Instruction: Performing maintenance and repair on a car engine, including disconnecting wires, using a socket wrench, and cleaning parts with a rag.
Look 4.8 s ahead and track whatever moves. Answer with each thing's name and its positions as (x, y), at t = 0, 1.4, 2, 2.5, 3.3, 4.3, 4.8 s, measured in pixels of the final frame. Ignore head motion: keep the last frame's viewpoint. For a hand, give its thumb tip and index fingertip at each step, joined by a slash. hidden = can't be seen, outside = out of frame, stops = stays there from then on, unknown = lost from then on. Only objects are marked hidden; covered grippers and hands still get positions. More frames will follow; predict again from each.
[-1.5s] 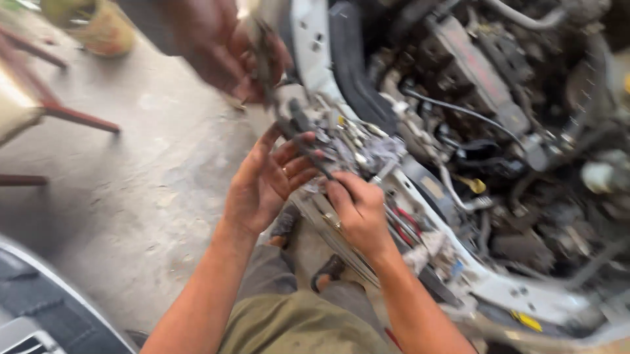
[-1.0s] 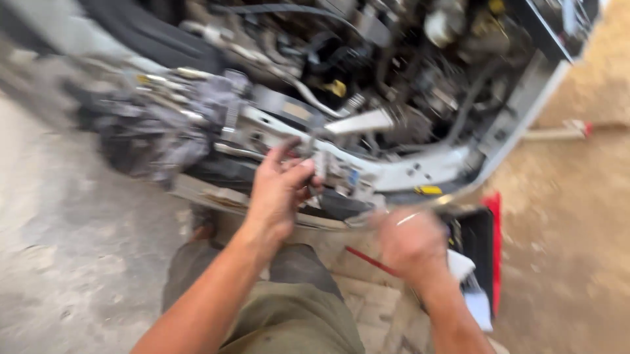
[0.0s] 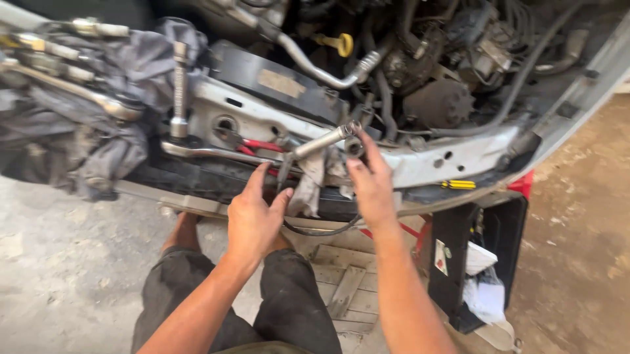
spark plug wire with metal sleeve: (305, 231) (301, 129) (300, 126) (311, 143) (336, 137) (297, 124) (303, 131)
left hand: (287, 195)/(269, 167) (301, 152)/(307, 140) (297, 149)/(304, 141) (327, 77)/(326, 23) (326, 115)/(327, 104) (320, 178)/(323, 173) (324, 173)/(328, 158)
right hand: (352, 157)/(355, 125) (319, 149)/(320, 133) (318, 150)/(321, 134) (316, 147)/(319, 142) (323, 156)/(341, 140) (325, 178)/(324, 174) (341, 145)/(364, 136)

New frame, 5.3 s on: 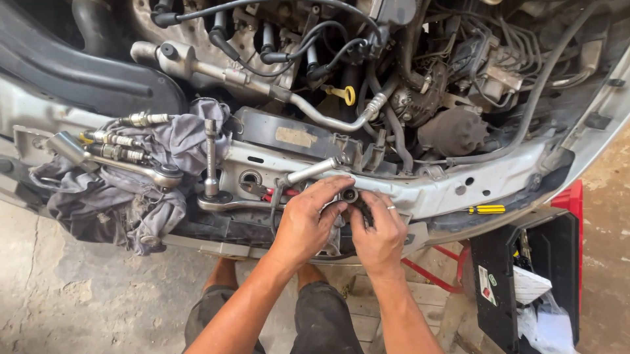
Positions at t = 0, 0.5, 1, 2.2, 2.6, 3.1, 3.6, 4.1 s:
spark plug wire with metal sleeve: (311, 173) (299, 168) (301, 167) stops
left hand: (344, 204)/(354, 182) (346, 200)/(347, 179) (340, 196)/(336, 177) (339, 197)/(336, 178) (343, 190)/(338, 164) (350, 202)/(355, 174) (331, 208)/(341, 183) (335, 199)/(343, 172)
right hand: (355, 202)/(360, 195) (341, 215)/(355, 201) (329, 210)/(346, 188) (335, 206)/(344, 182) (338, 195)/(351, 176) (399, 134)/(402, 119) (387, 75)/(391, 52) (374, 73)/(381, 56)

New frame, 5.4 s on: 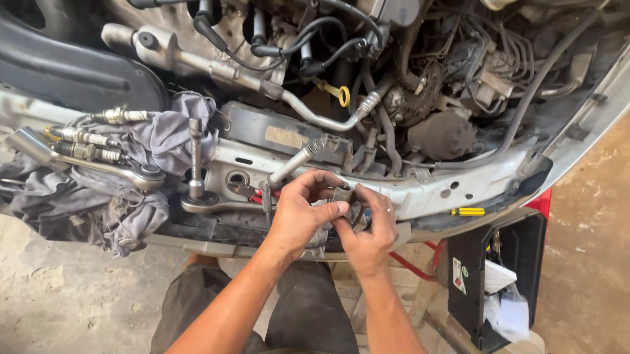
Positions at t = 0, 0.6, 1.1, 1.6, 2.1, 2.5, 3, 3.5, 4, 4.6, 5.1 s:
spark plug wire with metal sleeve: (293, 167) (323, 198) (281, 200) (287, 203) (345, 213) (280, 208) (327, 186) (326, 190) (328, 197) (326, 207) (325, 209)
left hand: (349, 208)/(338, 182) (301, 170)/(295, 120) (282, 203)/(284, 185) (283, 204)/(286, 187) (269, 164)/(257, 136) (371, 230)/(366, 197) (332, 201)/(326, 180) (338, 207)/(334, 186) (338, 209)/(327, 174) (346, 222)/(327, 161) (348, 225)/(328, 164)
right hand: (331, 208)/(360, 188) (340, 214)/(377, 197) (292, 240)/(278, 209) (295, 241)/(284, 212) (365, 205)/(446, 171) (393, 204)/(403, 164) (387, 96)/(400, 45) (388, 81)/(413, 24) (394, 133)/(428, 106) (373, 212)/(357, 209) (376, 211)/(359, 213)

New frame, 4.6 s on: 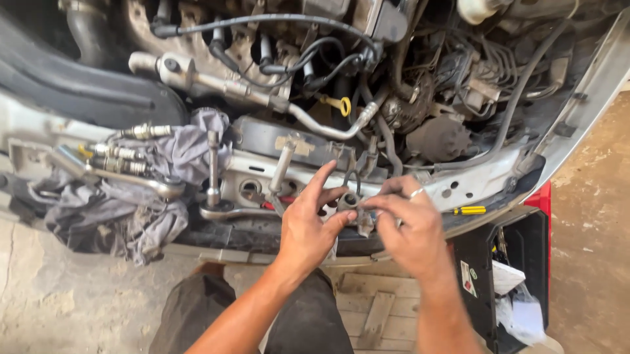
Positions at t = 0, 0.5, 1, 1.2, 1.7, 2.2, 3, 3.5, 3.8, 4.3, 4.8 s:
spark plug wire with metal sleeve: (335, 205) (334, 206) (339, 208) (339, 207) (333, 198) (343, 196) (346, 180) (336, 185) (330, 186) (325, 191) (320, 195)
left hand: (355, 217)/(334, 162) (356, 220)/(335, 164) (358, 224)/(339, 169) (359, 222)/(341, 174) (355, 208)/(340, 176) (360, 206)/(353, 177) (352, 192)/(346, 158) (348, 180)/(348, 165) (350, 172)/(349, 155) (364, 170)/(364, 162) (351, 172)/(360, 163)
right hand: (378, 208)/(364, 205) (382, 204)/(366, 208) (375, 203)/(361, 200) (374, 200)/(366, 186) (390, 159)/(385, 140) (356, 202)/(372, 187) (398, 189)/(393, 177) (365, 182)/(358, 180) (366, 174)/(361, 173) (364, 168)/(358, 160) (360, 172)/(354, 163)

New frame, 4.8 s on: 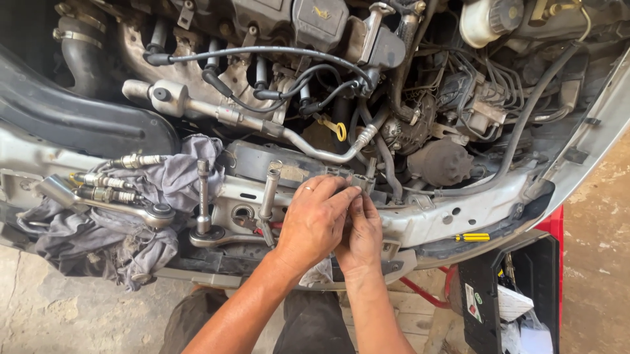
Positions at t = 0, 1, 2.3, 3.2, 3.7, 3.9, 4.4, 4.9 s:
spark plug wire with metal sleeve: (315, 221) (331, 224) (332, 214) (337, 213) (339, 213) (338, 212) (335, 215) (338, 235)
left hand: (346, 201)/(356, 191) (334, 199)/(346, 183) (327, 202)/(340, 182) (322, 197)/(337, 184) (330, 195)/(342, 183) (321, 194)/(338, 181) (320, 202)/(335, 189) (318, 196)/(319, 182)
right hand: (358, 197)/(352, 187) (415, 208)/(383, 184) (449, 191)/(417, 159) (367, 97)/(380, 85) (358, 95)/(384, 79) (361, 96)/(384, 79) (357, 101)/(370, 108) (378, 94)/(364, 93)

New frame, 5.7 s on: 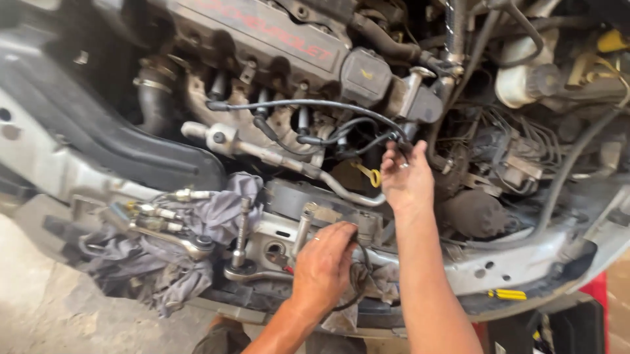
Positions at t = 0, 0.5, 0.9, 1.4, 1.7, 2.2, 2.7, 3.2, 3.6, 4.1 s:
spark plug wire with metal sleeve: (364, 275) (369, 277) (373, 284) (376, 279) (379, 265) (355, 259) (357, 285) (371, 274) (393, 304) outside
left hand: (350, 243)/(353, 228) (335, 240)/(330, 219) (336, 236)/(323, 225) (323, 240)/(316, 256) (319, 263)/(314, 253) (307, 281)/(311, 262) (330, 285)/(340, 270) (339, 293)/(339, 294) (280, 348)/(303, 326) unknown
right hand: (421, 141)/(402, 143) (389, 150)/(389, 148) (382, 145)/(396, 144) (383, 145)/(389, 147) (396, 220)/(401, 206) (393, 266)/(395, 248) (379, 237)/(396, 216) (433, 197)/(433, 190) (497, 303)/(507, 252) outside

